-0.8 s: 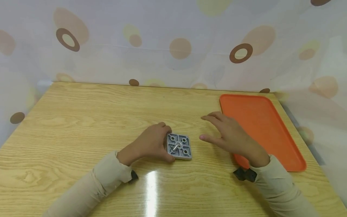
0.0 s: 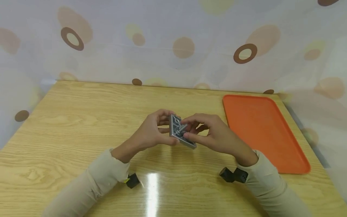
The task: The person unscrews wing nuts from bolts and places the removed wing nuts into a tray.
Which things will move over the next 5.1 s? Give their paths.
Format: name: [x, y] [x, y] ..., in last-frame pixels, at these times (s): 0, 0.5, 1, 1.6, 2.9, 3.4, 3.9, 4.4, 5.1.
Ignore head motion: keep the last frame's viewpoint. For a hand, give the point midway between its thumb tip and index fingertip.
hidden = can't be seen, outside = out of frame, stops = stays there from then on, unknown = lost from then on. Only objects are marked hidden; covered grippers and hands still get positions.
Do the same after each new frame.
silver wing nut: [178, 131] [180, 127] [182, 132] [183, 134] [184, 136] [185, 135] [186, 139] stops
left hand: [180, 126] [181, 121] [183, 127] [183, 128] [183, 129] [183, 129] [184, 131] stops

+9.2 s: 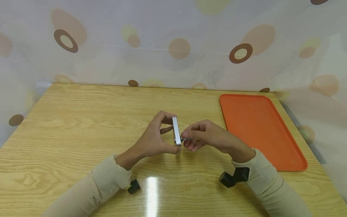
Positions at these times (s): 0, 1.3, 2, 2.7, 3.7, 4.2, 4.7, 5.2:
right hand: [187, 136] [191, 130] [188, 136] [189, 139] [188, 141] [189, 141] [189, 137] [189, 136]

